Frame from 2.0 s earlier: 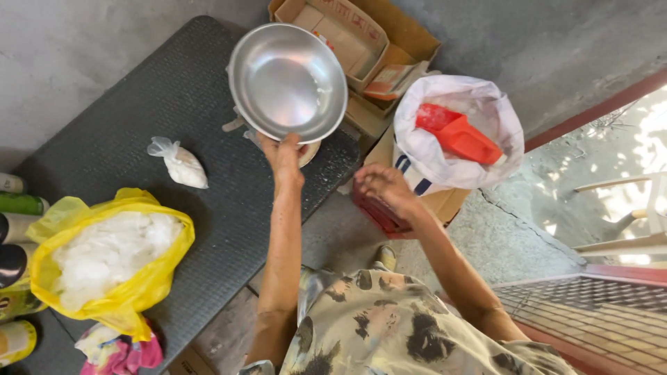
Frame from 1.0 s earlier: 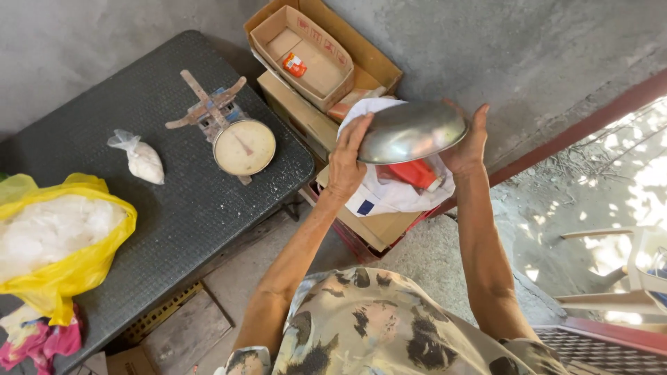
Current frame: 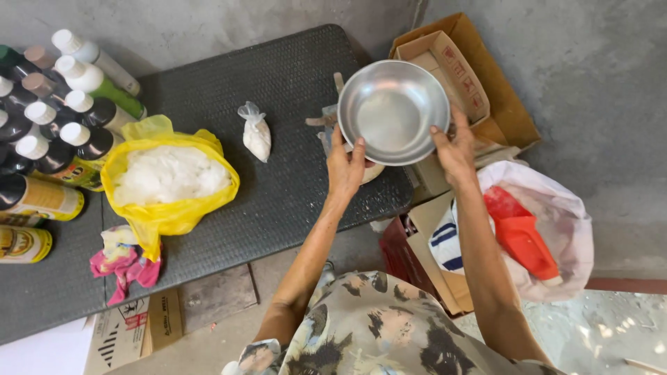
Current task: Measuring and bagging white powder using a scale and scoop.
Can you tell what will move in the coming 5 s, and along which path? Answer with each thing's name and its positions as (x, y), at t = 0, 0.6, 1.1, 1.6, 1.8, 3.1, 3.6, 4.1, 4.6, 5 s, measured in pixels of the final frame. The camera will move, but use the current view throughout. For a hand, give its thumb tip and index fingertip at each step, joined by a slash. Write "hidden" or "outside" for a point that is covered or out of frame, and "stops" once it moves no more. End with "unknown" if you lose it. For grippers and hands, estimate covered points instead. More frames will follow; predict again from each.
round metal scale bowl: (394, 112) (357, 102) (342, 104) stops
open clear plastic bag: hidden hidden hidden hidden hidden (140, 145) (147, 145) (195, 150) (243, 180) (248, 191)
left hand: (361, 139)/(340, 120) (323, 123)/(309, 107) (301, 144)/(290, 131) (272, 183)/(271, 175) (235, 189)/(235, 181) (111, 172)/(104, 165) (119, 152)/(116, 144) (188, 152)/(189, 148) (221, 187)/(218, 173) (209, 189)/(210, 184)
right hand: (433, 127)/(451, 101) (390, 114)/(401, 98) (399, 109)/(408, 89) (308, 146)/(302, 145) (254, 171)/(246, 170) (179, 125)/(180, 124) (173, 123)/(175, 121) (212, 153)/(210, 151) (264, 151)/(261, 147) (269, 183)/(271, 186)

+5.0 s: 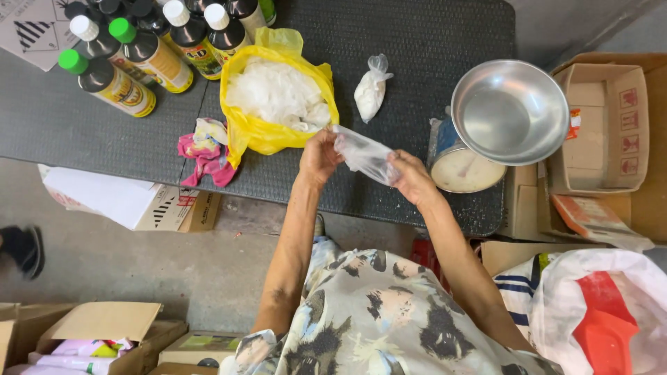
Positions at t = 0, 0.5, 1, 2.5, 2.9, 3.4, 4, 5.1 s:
red plastic scoop: (606, 323) (606, 323) (606, 323) (606, 323) (606, 323) (623, 343) (627, 338) (632, 332)
open clear plastic bag: (365, 155) (376, 177) (384, 185) (425, 186) (485, 233) (552, 235) (555, 245) (581, 237)
left hand: (333, 137)/(337, 132) (352, 168)/(354, 172) (353, 161)/(358, 164) (406, 183)/(408, 174) (460, 217)/(465, 214) (535, 236)/(548, 215) (578, 279)/(566, 253) (603, 275)/(601, 253)
right hand: (386, 157)/(385, 160) (404, 157)/(395, 156) (408, 184)/(405, 186) (449, 198)/(457, 167) (508, 263)/(523, 240) outside (635, 360)/outside (641, 345)/(657, 354)

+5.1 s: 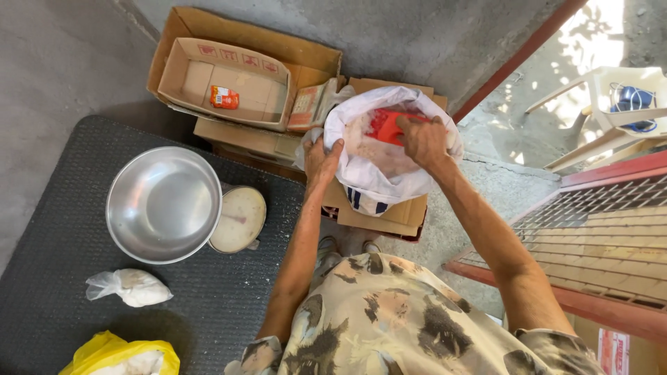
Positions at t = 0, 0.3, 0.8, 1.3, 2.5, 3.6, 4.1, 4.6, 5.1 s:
red plastic scoop: (394, 126) (387, 145) (374, 148) (367, 142) (377, 150) (216, 176) (191, 185) (182, 182) (179, 196)
open clear plastic bag: (308, 148) (307, 148) (305, 149) (301, 149) (347, 122) (172, 203) (163, 207) (170, 212) (167, 215)
left hand: (342, 143)/(326, 133) (339, 142)/(325, 132) (338, 142)/(324, 134) (333, 142)/(319, 131) (342, 119)/(335, 108) (135, 209)/(136, 196) (126, 220)/(127, 211) (121, 221)/(126, 213) (114, 216)/(120, 208)
right hand: (400, 133)/(406, 125) (401, 149)/(395, 145) (385, 155)/(386, 139) (376, 149)/(383, 135) (412, 172)/(421, 161) (209, 212)/(211, 189) (173, 219)/(159, 199) (164, 215)/(138, 200) (164, 223)/(144, 215)

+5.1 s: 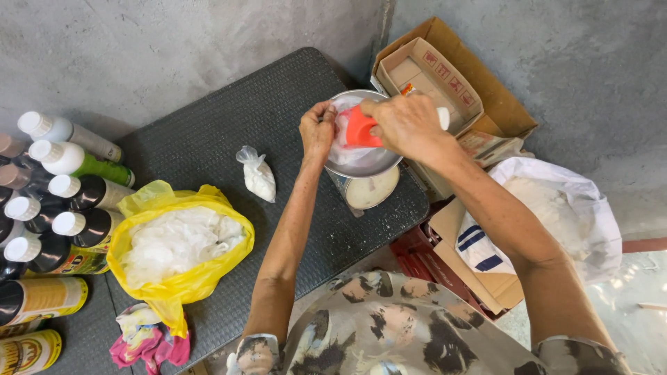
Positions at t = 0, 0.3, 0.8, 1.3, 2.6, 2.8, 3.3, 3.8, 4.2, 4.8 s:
red plastic scoop: (362, 127) (386, 122) (388, 125) (385, 117) (613, 245) (597, 237) (563, 211) (549, 194) (522, 186) (513, 191)
open clear plastic bag: (347, 133) (355, 131) (357, 131) (354, 127) (381, 115) stops
left hand: (332, 106)/(335, 105) (332, 109)/(336, 104) (342, 109)/(345, 104) (337, 114)/(337, 102) (542, 199)/(531, 195) (542, 213)/(554, 196) (501, 185)/(501, 165) (496, 168)/(488, 152) stops
right hand: (379, 130)/(372, 115) (409, 113)/(390, 103) (410, 112)/(401, 105) (397, 122)/(396, 105) (633, 261)/(657, 255) (611, 252)/(635, 247) (571, 223)/(593, 214) (554, 202)/(558, 194) (529, 190)/(536, 186) (520, 198)/(533, 188)

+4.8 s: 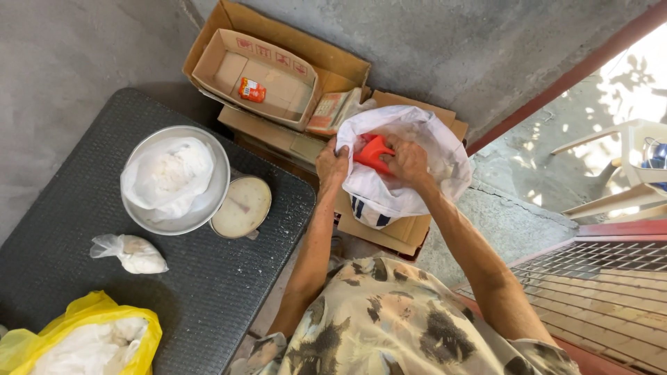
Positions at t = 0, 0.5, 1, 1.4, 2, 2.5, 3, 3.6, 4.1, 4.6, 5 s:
red plastic scoop: (373, 153) (399, 161) (418, 176) (426, 170) (430, 169) (437, 156) (310, 152) (176, 174) (149, 172) (163, 163) (173, 157)
left hand: (347, 146)/(338, 133) (344, 148)/(334, 135) (359, 159)/(346, 144) (359, 167)/(338, 155) (382, 174)/(379, 155) (336, 193)/(326, 175) (141, 202)/(115, 192) (131, 164)/(136, 159) (128, 162)/(137, 156) (126, 162)/(137, 156) (120, 171)/(110, 162)
right hand: (382, 157)/(387, 142) (416, 173)/(424, 163) (433, 193)/(443, 185) (440, 191)/(453, 185) (444, 184)/(454, 174) (453, 169)/(466, 164) (337, 157)/(344, 149) (195, 175)/(189, 155) (174, 164)/(153, 148) (190, 151)/(163, 142) (201, 155)/(192, 134)

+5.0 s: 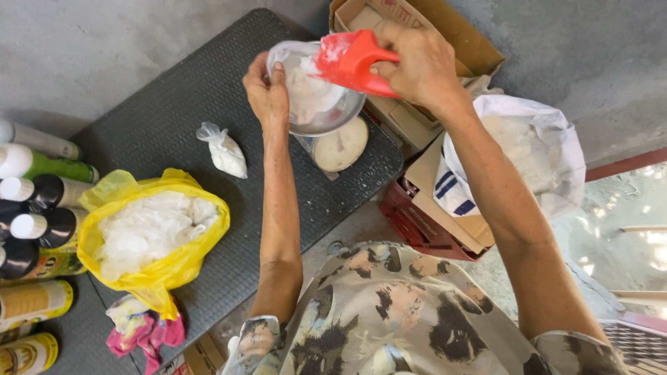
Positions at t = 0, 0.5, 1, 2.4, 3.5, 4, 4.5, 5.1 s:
red plastic scoop: (351, 61) (561, 115) (561, 173) (565, 175) (579, 174) (550, 140) (351, 78) (312, 64)
left hand: (277, 65)/(269, 55) (375, 116)/(361, 100) (499, 184)/(458, 156) (497, 193)/(484, 172) (492, 205)/(474, 183) (422, 193)/(412, 173) (272, 98)/(246, 91) (261, 59)/(267, 51)
right hand: (376, 69)/(381, 45) (592, 125)/(614, 111) (575, 181)/(580, 167) (579, 196)/(592, 184) (600, 192)/(618, 183) (584, 152)/(598, 142) (380, 81)/(385, 60) (334, 57)/(314, 47)

